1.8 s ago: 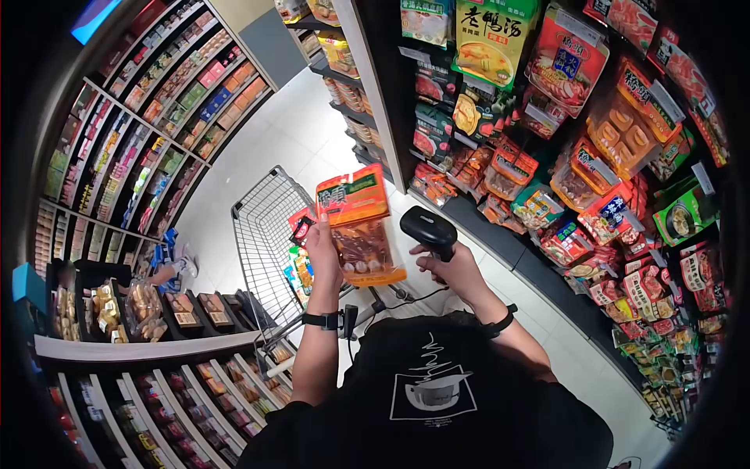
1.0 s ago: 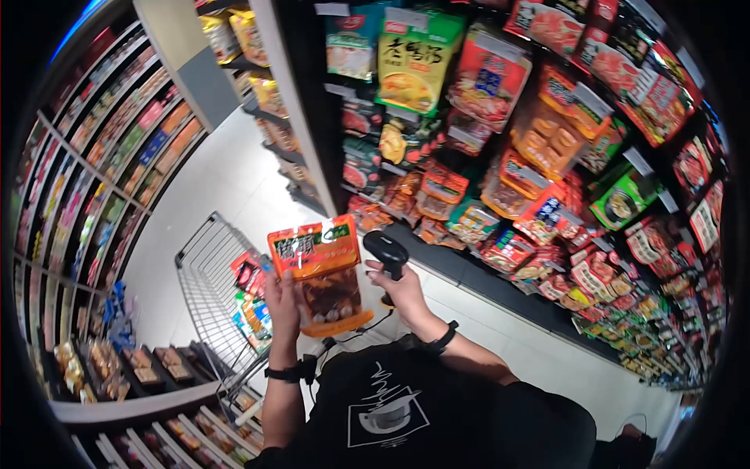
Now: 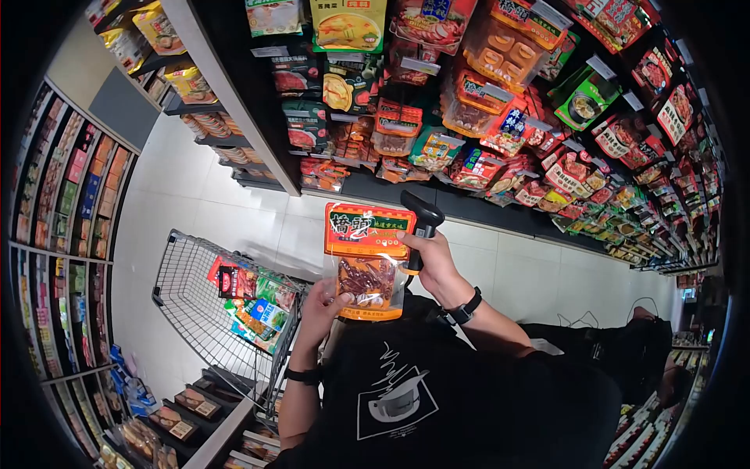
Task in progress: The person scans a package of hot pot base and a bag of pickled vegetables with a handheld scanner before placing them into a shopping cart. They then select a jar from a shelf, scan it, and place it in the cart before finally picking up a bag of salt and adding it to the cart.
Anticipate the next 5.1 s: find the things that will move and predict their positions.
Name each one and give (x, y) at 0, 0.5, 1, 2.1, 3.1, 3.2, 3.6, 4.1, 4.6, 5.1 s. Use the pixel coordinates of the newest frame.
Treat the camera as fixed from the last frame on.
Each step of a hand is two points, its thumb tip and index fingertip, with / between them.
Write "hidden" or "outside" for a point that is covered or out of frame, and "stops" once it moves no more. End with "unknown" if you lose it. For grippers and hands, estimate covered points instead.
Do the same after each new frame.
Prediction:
orange hot pot base package: (367, 260) (430, 227) (459, 201) (415, 154) (409, 130) (414, 129) (429, 139) (387, 159) (382, 135) (381, 139)
black handheld barcode scanner: (422, 217) (484, 196) (500, 169) (451, 118) (440, 102) (442, 104) (437, 126) (447, 147) (467, 156) (466, 156)
left hand: (349, 295)/(340, 279) (407, 260)/(395, 243) (435, 229)/(430, 223) (399, 154)/(402, 153) (397, 128)/(393, 129) (400, 131)/(394, 130) (421, 140)/(416, 141) (378, 154)/(377, 158) (377, 131)/(376, 132) (373, 129)/(378, 130)
right hand: (401, 234)/(404, 225) (467, 207)/(467, 201) (491, 180)/(489, 177) (441, 132)/(441, 125) (434, 116)/(437, 114) (437, 120)/(441, 118) (440, 139)/(438, 135) (451, 158)/(451, 158) (468, 167)/(469, 168) (467, 166)/(468, 168)

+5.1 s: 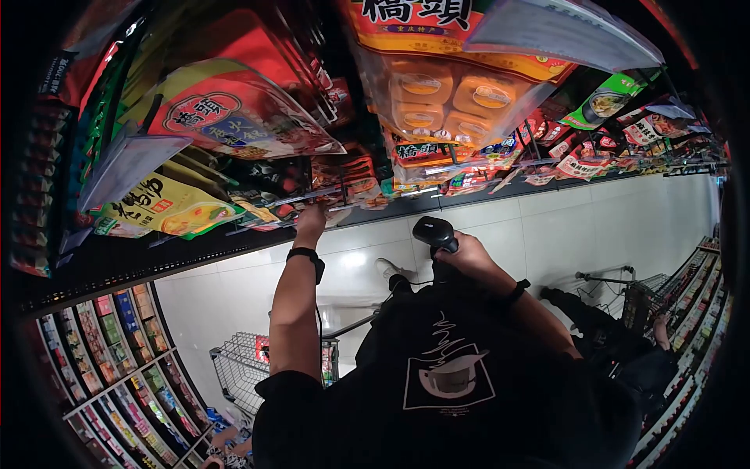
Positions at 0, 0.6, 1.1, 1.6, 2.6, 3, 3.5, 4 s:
orange hot pot base package: (335, 215) (334, 202) (325, 180) (325, 180) (326, 176) (325, 175) hidden hidden
black handheld barcode scanner: (435, 234) (435, 233) (439, 232) (436, 232) (435, 230) (437, 230) (436, 220) (403, 232)
left hand: (321, 210)/(327, 202) (333, 201)/(340, 197) (336, 192)/(337, 191) (335, 194)/(337, 193) (340, 189)/(337, 186) (340, 186)/(337, 183) (326, 226)/(325, 222) (310, 374)/(295, 385)
right hand: (438, 256)/(442, 247) (439, 255)/(444, 247) (443, 252)/(446, 245) (440, 254)/(445, 245) (439, 253)/(443, 246) (443, 253)/(443, 246) (440, 241)/(440, 233) (419, 250)/(417, 238)

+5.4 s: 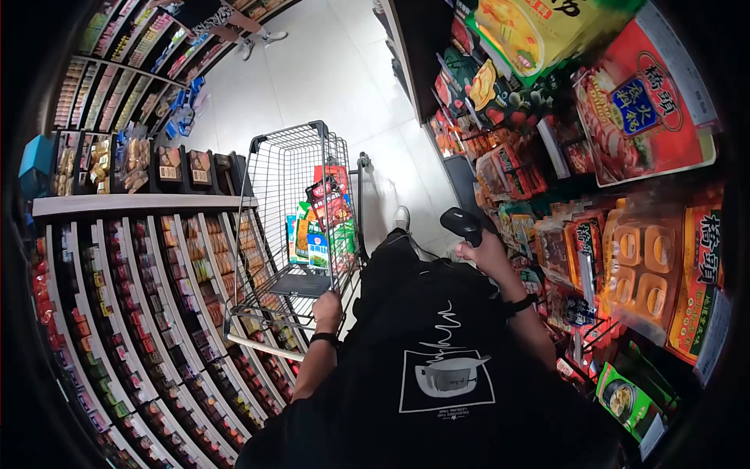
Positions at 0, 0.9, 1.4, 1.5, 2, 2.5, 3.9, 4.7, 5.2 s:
black handheld barcode scanner: (462, 225) (416, 198) (411, 204) (408, 206) (399, 207) (398, 210) (460, 288) (469, 351) (490, 362)
green pickled vegetable bag: (304, 232) (304, 232) (304, 232) (304, 232) (304, 232) (301, 235) (369, 248) (425, 321) (450, 333)
left hand: (339, 291)/(333, 301) (296, 221)/(316, 226) (333, 274)/(329, 271) (339, 266)/(337, 265) (313, 264)/(308, 256) (307, 250)/(300, 249) (362, 222)/(365, 217) (419, 303)/(426, 296) (443, 322)/(452, 316)
right hand: (458, 246)/(465, 242) (411, 217)/(417, 210) (405, 223)/(414, 217) (402, 223)/(411, 217) (393, 224)/(403, 217) (393, 226)/(402, 219) (446, 307)/(453, 297) (449, 366)/(459, 354) (464, 381)/(473, 362)

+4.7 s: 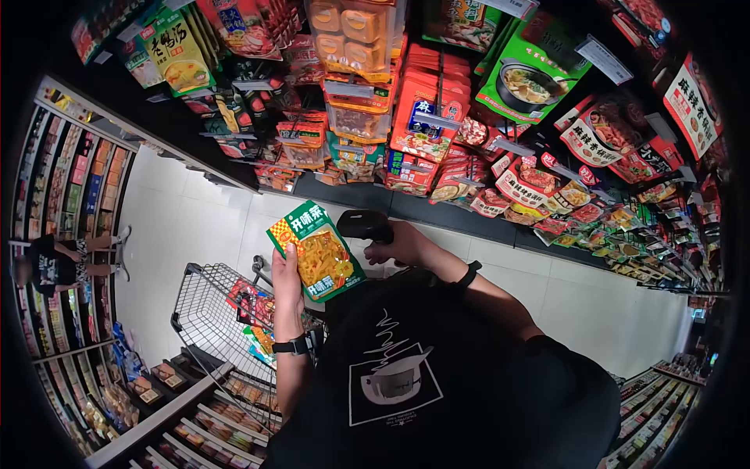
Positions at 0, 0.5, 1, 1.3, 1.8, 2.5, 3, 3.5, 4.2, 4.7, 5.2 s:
black handheld barcode scanner: (366, 226) (377, 206) (365, 219) (360, 233) (367, 215) (363, 221) (365, 217) (352, 253) (332, 254) (385, 202) (388, 209)
green pickled vegetable bag: (315, 251) (337, 237) (281, 234) (273, 233) (306, 208) (286, 210) (240, 253) (239, 253) (250, 256) (330, 235) (338, 230)
left hand: (290, 243)/(296, 237) (321, 234)/(328, 227) (286, 206)/(296, 218) (279, 198)/(287, 214) (281, 197)/(281, 205) (258, 210)/(258, 212) (244, 223)/(256, 229) (246, 219)/(253, 224) (252, 226)/(261, 224) (289, 224)/(304, 227) (295, 235)/(307, 232)
right hand: (367, 252)/(370, 241) (377, 238)/(376, 226) (375, 245)/(374, 243) (368, 254)/(380, 257) (370, 236)/(372, 233) (365, 244)/(368, 233) (368, 240)/(371, 230) (369, 277)/(358, 261) (348, 280)/(339, 250) (379, 235)/(380, 218) (387, 249)/(388, 228)

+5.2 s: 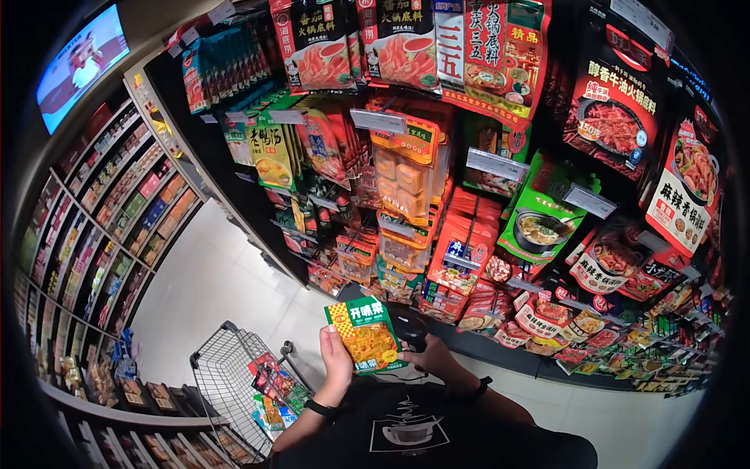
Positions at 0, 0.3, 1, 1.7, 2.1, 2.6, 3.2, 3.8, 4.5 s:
black handheld barcode scanner: (408, 327) (411, 318) (440, 316) (435, 307) (417, 311) (396, 315) (387, 318) (403, 310) (405, 314)
green pickled vegetable bag: (366, 335) (367, 331) (403, 340) (395, 327) (381, 326) (366, 324) (361, 329) (378, 324) (377, 326)
left hand: (331, 329)/(341, 329) (337, 334)/(342, 332) (394, 355)/(395, 343) (386, 337)/(388, 336) (372, 326)/(377, 320) (357, 325)/(361, 313) (356, 334)/(358, 330) (376, 328)/(378, 324) (379, 338)/(383, 324)
right hand: (399, 357)/(405, 342) (403, 340)/(411, 336) (433, 333)/(440, 319) (427, 325)/(436, 315) (403, 329)/(416, 317) (388, 337)/(398, 318) (386, 341)/(391, 322) (398, 333)/(406, 311) (404, 336)/(410, 317)

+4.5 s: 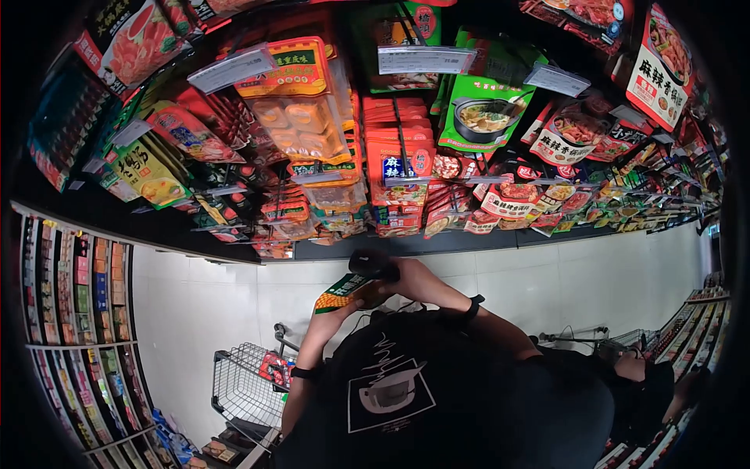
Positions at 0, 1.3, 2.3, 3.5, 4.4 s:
black handheld barcode scanner: (373, 266) (359, 276) (308, 295) (295, 299) (385, 352)
green pickled vegetable bag: (352, 293) (345, 306) (309, 325) (296, 327) (372, 378)
wire shopping cart: (252, 387) (270, 400) (257, 411) (211, 407) (236, 409)
left hand: (360, 304)/(355, 286) (344, 399)/(331, 398) (310, 389)/(300, 390) (296, 429)/(291, 432) (297, 416)/(296, 428)
right hand: (384, 291)/(380, 266) (370, 301)/(365, 277) (325, 319)/(314, 302) (310, 323)/(301, 305) (399, 376)/(390, 356)

